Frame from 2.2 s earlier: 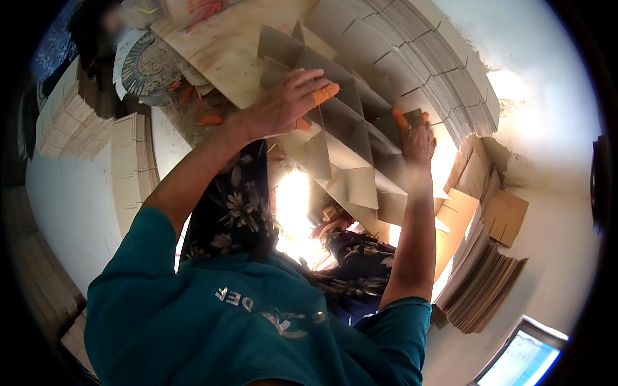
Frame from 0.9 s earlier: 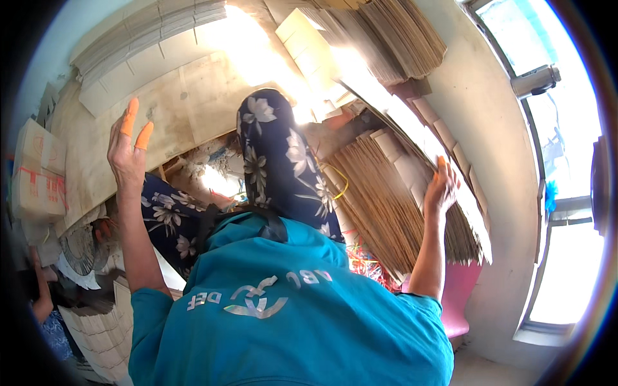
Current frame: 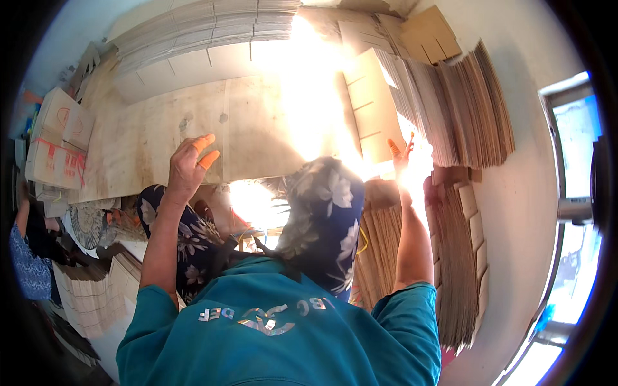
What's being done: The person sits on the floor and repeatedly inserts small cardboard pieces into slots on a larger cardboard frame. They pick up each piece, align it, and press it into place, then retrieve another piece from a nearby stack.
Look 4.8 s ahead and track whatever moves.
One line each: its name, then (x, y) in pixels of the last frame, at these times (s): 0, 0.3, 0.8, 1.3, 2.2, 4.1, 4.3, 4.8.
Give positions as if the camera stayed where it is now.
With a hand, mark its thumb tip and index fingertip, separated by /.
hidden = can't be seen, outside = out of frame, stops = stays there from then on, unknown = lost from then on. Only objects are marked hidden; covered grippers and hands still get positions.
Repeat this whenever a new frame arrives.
short slotted cardboard strip: (373, 106) (374, 104) (355, 17) outside (266, 2) (245, 19) (242, 23) (241, 29)
long slotted cardboard strip: (208, 66) (208, 66) (208, 66) (198, 66) (192, 92) (218, 113) (216, 114) (217, 118)
left hand: (213, 154)/(211, 138) (219, 145)/(217, 130) (223, 76)/(218, 57) (229, 52)/(229, 45) (243, 71)/(242, 67) (226, 52)/(229, 47) (225, 54)/(228, 50) (230, 58)/(231, 53)
right hand: (397, 141)/(415, 137) (395, 130)/(410, 129) (386, 71)/(398, 61) (312, 55)/(325, 37) (299, 64)/(308, 43) (278, 87)/(283, 53) (278, 87)/(281, 52) (286, 91)/(287, 54)

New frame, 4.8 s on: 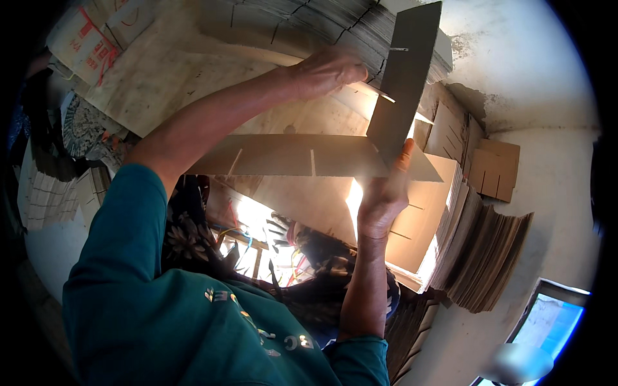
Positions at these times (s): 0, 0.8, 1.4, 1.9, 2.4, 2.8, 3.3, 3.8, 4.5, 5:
short slotted cardboard strip: (404, 89) (395, 100) (395, 102) (383, 118) (371, 146) (347, 147) (347, 131) stops
long slotted cardboard strip: (301, 155) (293, 170) (293, 167) (290, 178) (280, 208) (253, 175) (265, 182) (258, 176) (260, 172) (263, 173)
long slotted cardboard strip: (295, 66) (307, 128) (307, 130) (305, 139) (295, 157) (267, 140) (251, 121) stops
long slotted cardboard strip: (285, 41) (291, 43) (285, 40) (285, 48) (273, 69) (259, 110) (187, 126) stops
short slotted cardboard strip: (423, 214) (423, 214) (423, 214) (423, 214) (423, 214) (423, 214) (422, 204) (485, 202) (335, 141) (330, 143)
left hand: (345, 80)/(351, 78) (346, 68)/(347, 51) (341, 60)/(350, 57) (348, 65)/(353, 66) (343, 88)/(349, 87) (312, 97)/(323, 79) (245, 149)/(255, 121) (246, 164)/(254, 138) (254, 175)/(254, 163) (262, 171)/(262, 163)
right hand: (376, 165)/(410, 141) (368, 178)/(397, 159) (371, 183)/(396, 158) (367, 193)/(387, 168) (368, 220)/(381, 188) (370, 204)/(372, 181) (418, 238)/(434, 237) (454, 240)/(457, 243) (361, 201)/(379, 169) (364, 194)/(375, 159)

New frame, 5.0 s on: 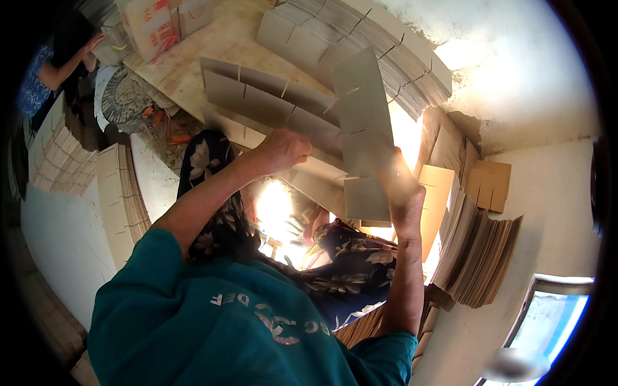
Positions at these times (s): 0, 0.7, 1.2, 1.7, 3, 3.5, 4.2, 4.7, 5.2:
long slotted cardboard strip: (304, 160) (305, 158) (297, 157) (297, 157) (285, 151) (292, 151) stops
long slotted cardboard strip: (292, 93) (292, 93) (292, 93) (317, 101) (266, 88) stops
short slotted cardboard strip: (365, 135) (340, 125) (344, 124) (340, 144) stops
short slotted cardboard strip: (435, 203) (435, 203) (435, 203) (435, 203) (476, 185) (354, 119) (322, 113) (305, 119) (302, 129)
left hand: (303, 159)/(304, 152) (306, 156)/(304, 150) (314, 91)/(328, 88) (310, 94)/(337, 90) (248, 144)/(246, 114) (275, 147)/(283, 124) (282, 143)/(284, 140) (286, 144)/(288, 142) (286, 143)/(292, 136)
right hand: (386, 177)/(396, 148) (357, 180)/(363, 147) (356, 185)/(365, 156) (375, 184)/(376, 180) (463, 215)/(466, 216) (381, 181)/(392, 154) (356, 163)/(365, 130) (331, 161)/(332, 129) (314, 175)/(316, 145)

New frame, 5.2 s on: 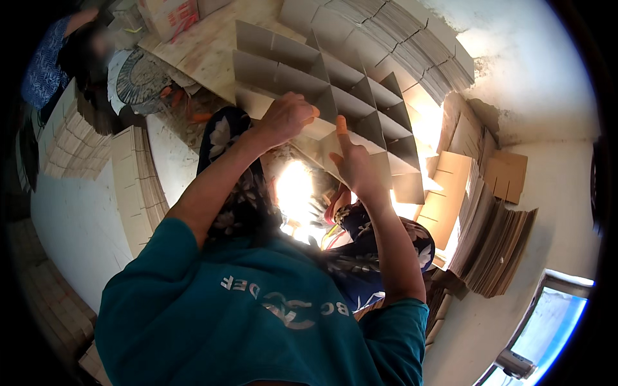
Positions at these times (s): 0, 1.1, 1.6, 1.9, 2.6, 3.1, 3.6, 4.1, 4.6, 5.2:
long slotted cardboard strip: (321, 130) (341, 137) (318, 126) (289, 112) (282, 109) (314, 129) (316, 123) hidden hidden hidden
short slotted cardboard strip: (442, 198) (458, 194) (414, 90) (322, 62) (297, 70) (285, 87) (281, 81) hidden hidden hidden
assembled cardboard divider grid: hidden hidden hidden hidden hidden hidden hidden (310, 83) (359, 127) (419, 305)
left hand: (311, 121)/(317, 114) (260, 101)/(262, 77) (258, 95)/(264, 82) (260, 96)/(265, 87) (264, 95)/(268, 86) (266, 92)/(269, 82) (273, 104)/(273, 75) (298, 78)/(323, 49) (315, 81)/(329, 71) (371, 164)/(403, 153)
right hand: (340, 153)/(342, 123) (461, 221)/(458, 227) (426, 132)/(450, 113) (350, 101)/(360, 71) (318, 87)/(316, 63) (298, 95)/(296, 95) (290, 73)/(292, 72) (337, 117)/(356, 109) (349, 122)/(361, 110) (400, 351)/(415, 344)

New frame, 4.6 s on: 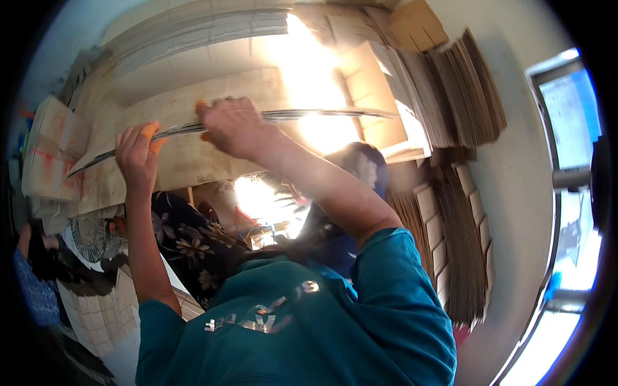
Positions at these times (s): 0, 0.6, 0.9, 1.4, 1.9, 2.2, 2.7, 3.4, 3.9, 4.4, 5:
assembled cardboard divider grid: (237, 120) (438, 204) (439, 241) (439, 241) hidden hidden hidden hidden hidden hidden hidden
short slotted cardboard strip: (372, 92) (372, 92) (372, 92) (372, 92) (379, 90) (392, 33) (278, 6) (270, 9) (268, 13) (251, 23) (263, 12)
long slotted cardboard strip: hidden hidden hidden (201, 64) (201, 64) (201, 64) (192, 66) (185, 72) (187, 89) (192, 98) (234, 106)
left hand: (158, 137)/(156, 123) (236, 155)/(230, 129) (239, 156)/(241, 129) (231, 159)/(231, 137) (225, 138)/(222, 118) (220, 78)/(215, 57) (218, 52)/(219, 41) (225, 51)/(228, 48) (237, 67)/(241, 61) (254, 83)/(254, 74) (222, 52)/(224, 41)
right hand: (209, 134)/(209, 115) (456, 257)/(465, 241) (438, 277)/(451, 264) (399, 139)/(416, 134) (402, 114)/(410, 114) (403, 84)/(413, 76) (306, 44)/(312, 19) (293, 44)/(297, 20) (292, 45)/(294, 20) (285, 71)/(278, 48) (286, 67)/(290, 37)

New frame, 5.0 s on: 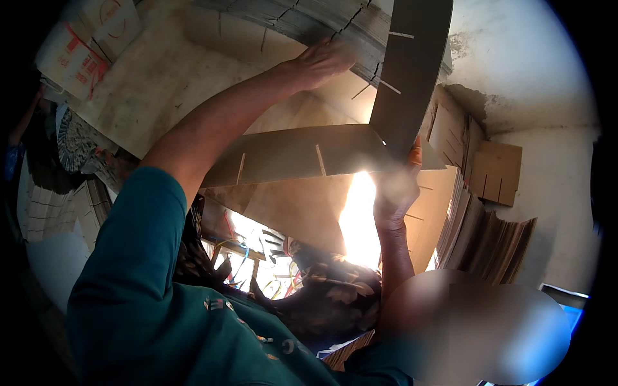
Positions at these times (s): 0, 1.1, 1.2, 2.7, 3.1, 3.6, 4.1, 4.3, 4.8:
short slotted cardboard strip: (410, 77) (400, 89) (398, 89) (389, 111) (376, 127) (379, 163) (349, 174) (350, 183) (350, 183)
long slotted cardboard strip: (304, 152) (306, 165) (305, 165) (302, 181) (295, 191) (291, 207) (258, 191) (256, 187) (259, 185)
long slotted cardboard strip: (285, 50) (274, 80) (273, 82) (311, 141) (303, 151) (297, 168) (270, 163) (263, 158) (263, 158)
long slotted cardboard strip: hidden (279, 50) (279, 50) (282, 48) (278, 53) (287, 76) (243, 107) (262, 112) (262, 112)
short slotted cardboard strip: (431, 212) (431, 212) (431, 212) (431, 212) (431, 212) (431, 212) (431, 212) (431, 212) (450, 217)
left hand: (331, 69)/(343, 61) (344, 103)/(352, 99) (343, 105)/(351, 102) (334, 67)/(342, 61) (344, 72)/(353, 69) (359, 103)/(361, 101) (312, 118)/(325, 100) (286, 118)/(301, 92) (234, 176)/(234, 147)
right hand: (383, 156)/(416, 136) (384, 174)/(414, 146) (384, 174)/(414, 146) (371, 189)/(406, 160) (374, 198)/(399, 168) (375, 228)/(393, 196) (382, 219)/(394, 190) (426, 238)/(448, 229) (437, 242)/(445, 244)

